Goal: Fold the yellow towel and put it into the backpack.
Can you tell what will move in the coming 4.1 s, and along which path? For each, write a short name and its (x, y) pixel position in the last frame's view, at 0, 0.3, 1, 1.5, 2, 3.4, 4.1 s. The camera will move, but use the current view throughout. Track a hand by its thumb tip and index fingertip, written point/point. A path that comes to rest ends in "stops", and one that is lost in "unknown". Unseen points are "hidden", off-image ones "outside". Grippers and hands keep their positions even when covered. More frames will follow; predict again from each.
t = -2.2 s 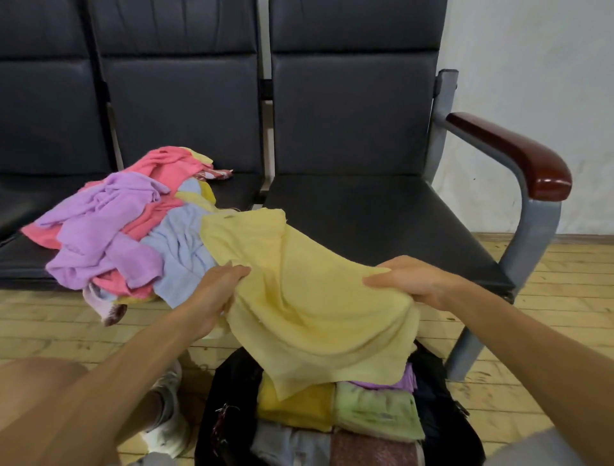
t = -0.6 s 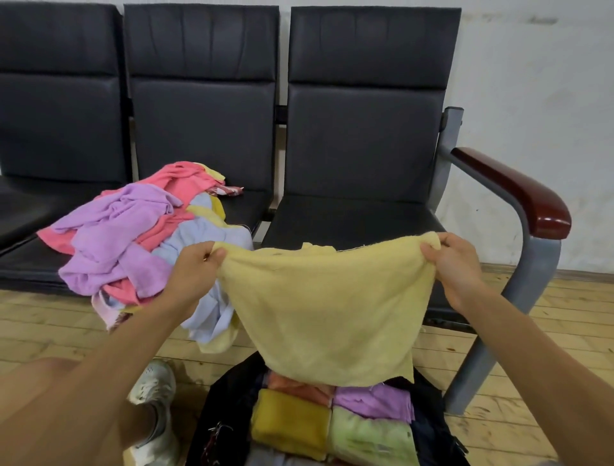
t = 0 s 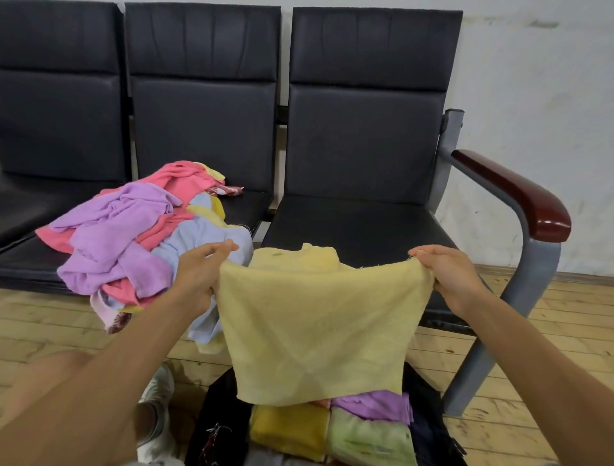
pale yellow towel: (319, 325) (309, 328) (314, 326) (304, 312) (305, 319) (321, 307) (317, 302)
left hand: (231, 240)/(239, 246) (235, 244)/(238, 261) (231, 275)/(217, 291) (229, 238)/(234, 256) (285, 270)/(284, 266) (222, 224)/(223, 228) (213, 226)/(219, 237)
right hand: (419, 253)/(407, 250) (404, 262)/(400, 261) (409, 273)/(411, 275) (395, 246)/(382, 246) (334, 280)/(343, 297) (435, 233)/(433, 240) (429, 238)/(421, 233)

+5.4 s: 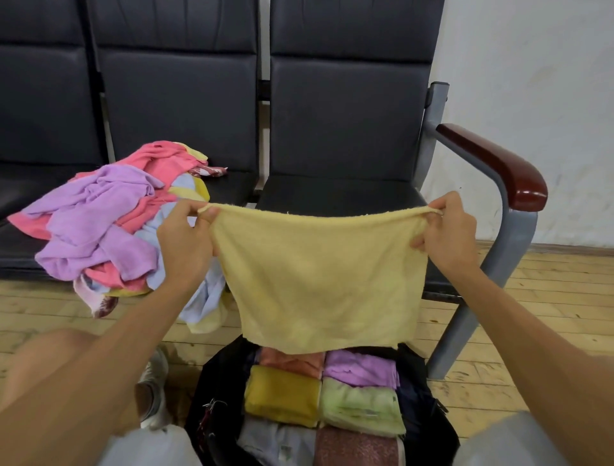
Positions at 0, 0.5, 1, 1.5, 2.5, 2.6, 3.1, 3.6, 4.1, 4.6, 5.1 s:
pale yellow towel: (321, 281) (316, 283) (306, 289) (304, 288) (307, 281) (307, 281) (308, 282) (306, 275) (325, 280) (335, 253) (332, 237)
left hand: (210, 204)/(211, 207) (212, 209)/(216, 213) (200, 209)/(209, 220) (208, 207)/(214, 210) (201, 206)/(201, 202) (203, 206)/(202, 201) (202, 205)/(202, 200) (198, 195)/(202, 194) (220, 207)/(228, 211) (257, 178)/(264, 182) (266, 194)/(272, 196)
right hand: (429, 218)/(430, 207) (426, 215)/(418, 215) (407, 228)/(408, 225) (409, 229)/(408, 231) (411, 223)/(408, 204) (411, 220)/(409, 204) (409, 220)/(411, 207) (422, 205)/(422, 203) (436, 201)/(426, 203) (416, 189)/(406, 195) (417, 199)/(407, 201)

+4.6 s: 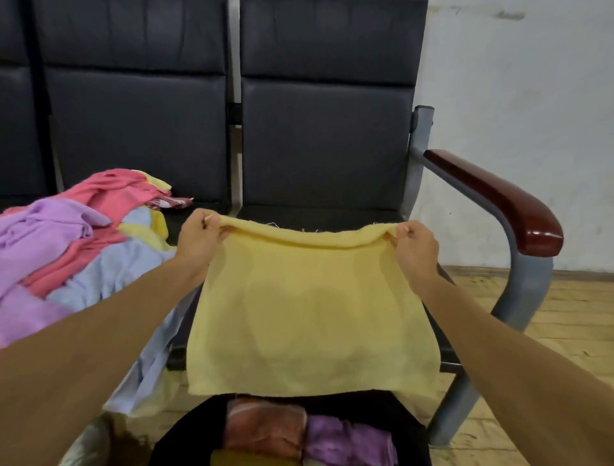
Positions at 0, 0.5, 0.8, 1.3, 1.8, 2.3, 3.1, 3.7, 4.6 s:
pale yellow towel: (312, 307) (309, 286) (308, 292) (306, 294) (310, 294) (301, 316) (341, 311) (340, 317) (311, 297)
left hand: (215, 218)/(223, 222) (227, 236)/(234, 239) (210, 255)/(219, 263) (207, 281)/(218, 277) (224, 285)/(207, 281) (209, 248)/(206, 263) (387, 304)/(384, 315) (274, 309)/(294, 308) (266, 274)/(240, 247)
right hand: (407, 227)/(395, 233) (407, 237)/(397, 240) (417, 263)/(409, 267) (398, 304)/(396, 312) (387, 301)/(403, 296) (371, 326)/(371, 314) (385, 306)/(379, 309) (358, 289)/(373, 296) (349, 261)/(334, 261)

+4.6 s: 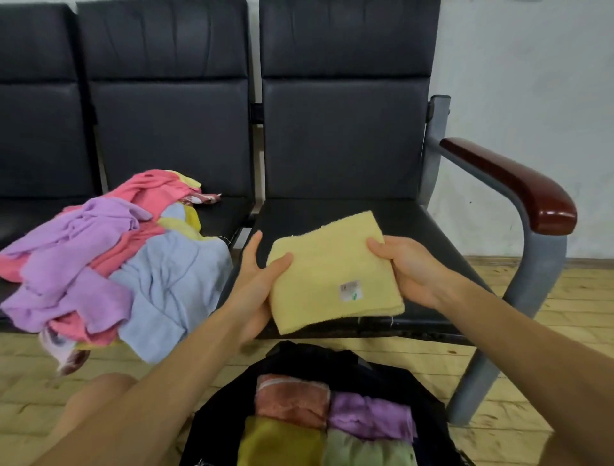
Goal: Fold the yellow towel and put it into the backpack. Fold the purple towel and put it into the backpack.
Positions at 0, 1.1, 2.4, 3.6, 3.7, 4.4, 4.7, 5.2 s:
pale yellow towel: (333, 272) (318, 291) (299, 446) outside stops
purple towel: (69, 261) (69, 261) (69, 261) (69, 261) (69, 261) (69, 261) (77, 249) (61, 255)
left hand: (292, 254)/(268, 232) (278, 269)/(267, 269) (265, 448)/(276, 430) (248, 427)/(246, 433) (249, 400)/(252, 407) (138, 253)/(150, 250) (87, 268)/(58, 257) (142, 209)/(137, 218)
right hand: (366, 242)/(352, 243) (349, 266)/(348, 268) (333, 450)/(337, 445) outside (306, 443)/(303, 447) (210, 275)/(197, 272) (192, 272)/(178, 268) (194, 243)/(184, 246)

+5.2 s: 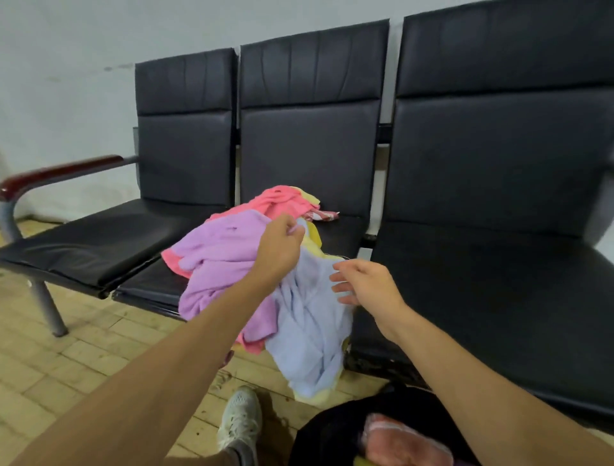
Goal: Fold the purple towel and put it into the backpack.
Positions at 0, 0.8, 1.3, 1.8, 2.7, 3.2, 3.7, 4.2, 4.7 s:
purple towel: (225, 261) (465, 345) (443, 362) (442, 371) (488, 380) (493, 384) (490, 416) (488, 366) (465, 394)
left hand: (297, 228)/(295, 236) (557, 256)/(581, 260) (435, 343)/(434, 332) (402, 368)/(393, 335) (440, 347)/(430, 316) (436, 294)/(437, 306) (410, 283)/(428, 295) (413, 282)/(427, 247) (367, 270)/(378, 272)
right hand: (341, 267)/(331, 268) (566, 274)/(545, 279) (532, 336)/(541, 307) (542, 353)/(546, 346) (603, 319)/(595, 326) outside/(605, 335) outside outside outside

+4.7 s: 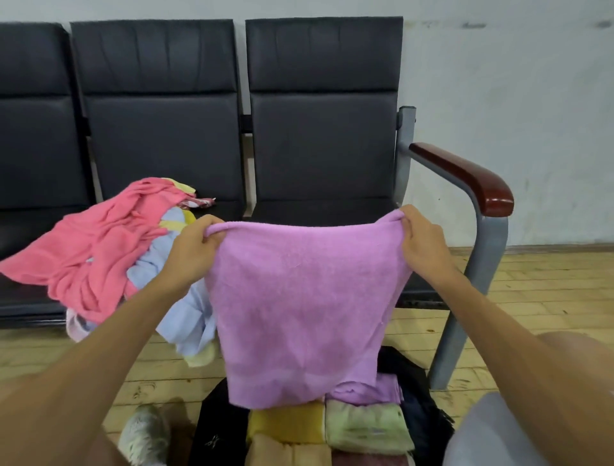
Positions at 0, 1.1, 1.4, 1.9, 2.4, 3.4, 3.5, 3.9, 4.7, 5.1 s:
purple towel: (305, 307) (318, 307) (321, 313) (323, 327) (314, 314) (317, 309) (317, 294) (319, 310) (326, 282) (324, 269)
left hand: (221, 231)/(229, 232) (221, 239)/(227, 241) (226, 237)/(234, 239) (237, 256)/(227, 271) (265, 272)/(259, 282) (223, 226)/(229, 231) (224, 223)/(226, 230) (224, 221)/(231, 225) (242, 200)/(249, 204) (262, 195)/(267, 201)
right hand: (401, 221)/(393, 217) (412, 229)/(413, 229) (411, 235)/(403, 242) (403, 252)/(403, 257) (373, 272)/(372, 274) (410, 232)/(407, 237) (410, 230)/(410, 233) (421, 245)/(412, 233) (402, 205)/(395, 207) (392, 191)/(383, 188)

